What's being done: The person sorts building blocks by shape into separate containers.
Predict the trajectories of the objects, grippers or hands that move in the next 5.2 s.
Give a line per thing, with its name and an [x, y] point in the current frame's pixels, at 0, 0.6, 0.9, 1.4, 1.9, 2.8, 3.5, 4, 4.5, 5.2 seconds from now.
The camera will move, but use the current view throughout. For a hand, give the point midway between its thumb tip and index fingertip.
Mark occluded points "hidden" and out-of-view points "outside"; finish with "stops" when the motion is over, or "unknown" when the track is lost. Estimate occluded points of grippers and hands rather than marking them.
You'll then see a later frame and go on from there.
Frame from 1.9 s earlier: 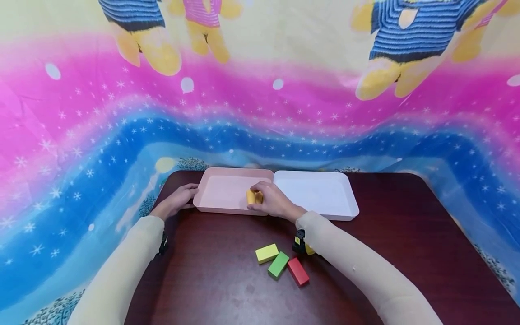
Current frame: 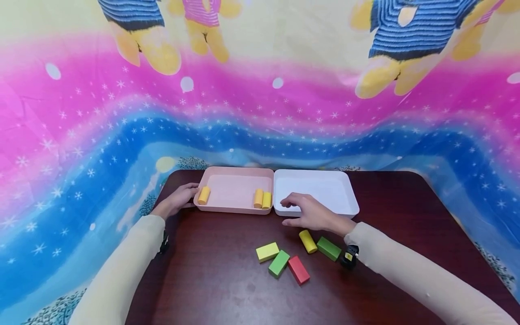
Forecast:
right hand: [284, 215] [289, 219] [293, 223] [299, 230] [305, 236] [308, 243] stops

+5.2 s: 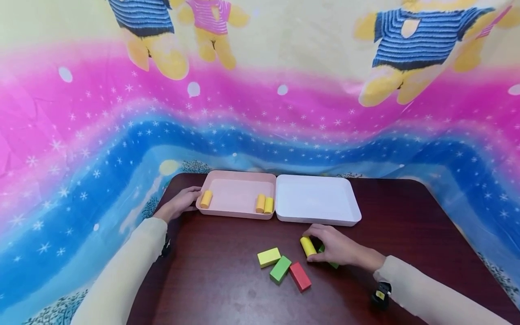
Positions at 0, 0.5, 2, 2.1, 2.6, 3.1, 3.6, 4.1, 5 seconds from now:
yellow cylinder block: [308, 246] [302, 237] [273, 215] [272, 214] [268, 209] [263, 205] [259, 202] [254, 201] [254, 200]
right hand: [307, 250] [301, 240] [273, 217] [272, 216] [268, 212] [264, 206] [259, 204] [254, 203] [253, 203]

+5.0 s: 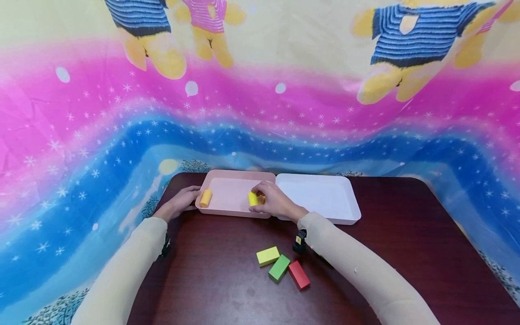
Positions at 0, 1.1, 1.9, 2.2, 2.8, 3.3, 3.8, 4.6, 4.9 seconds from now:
yellow cylinder block: [253, 200] [254, 199] [239, 205] stops
right hand: [252, 202] [253, 202] [256, 203] [256, 203] [262, 206] [268, 211] [274, 218] [280, 224] [283, 225]

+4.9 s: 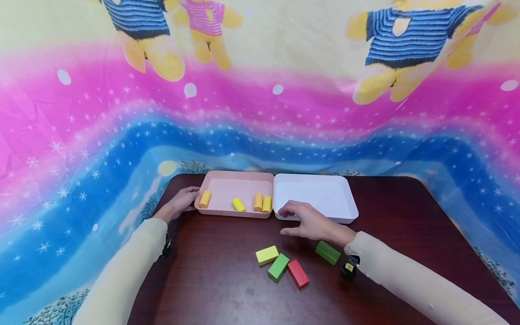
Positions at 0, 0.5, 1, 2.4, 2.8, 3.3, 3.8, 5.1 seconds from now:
left hand: [202, 190] [201, 189] [209, 179] [270, 189] [272, 199] [273, 220] [271, 237] [270, 256]
right hand: [282, 224] [290, 226] [297, 224] [342, 192] [349, 188] [353, 187] [353, 188] [355, 193]

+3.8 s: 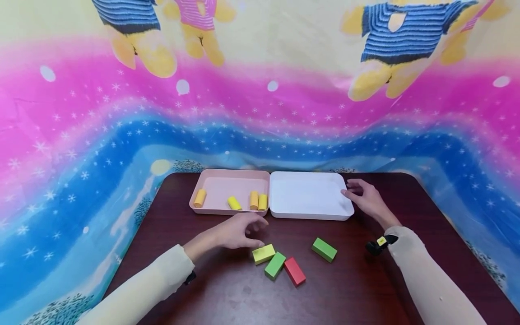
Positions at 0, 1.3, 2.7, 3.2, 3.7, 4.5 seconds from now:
yellow rectangular block: [263, 254] [263, 253] [263, 244] [268, 235] [274, 226] [278, 212]
left hand: [267, 236] [266, 255] [265, 245] [270, 236] [275, 227] [279, 214]

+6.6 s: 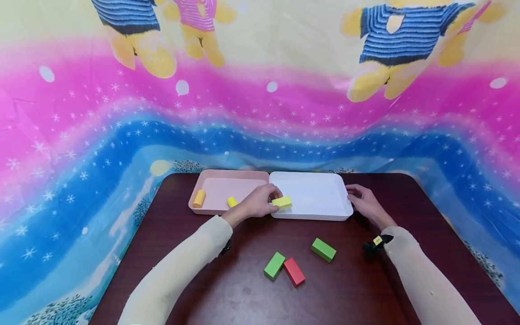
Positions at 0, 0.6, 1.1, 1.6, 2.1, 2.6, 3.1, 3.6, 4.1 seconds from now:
left hand: [283, 203] [283, 205] [282, 204] [285, 203] [295, 207] [304, 214] [313, 224] [322, 233] [329, 244]

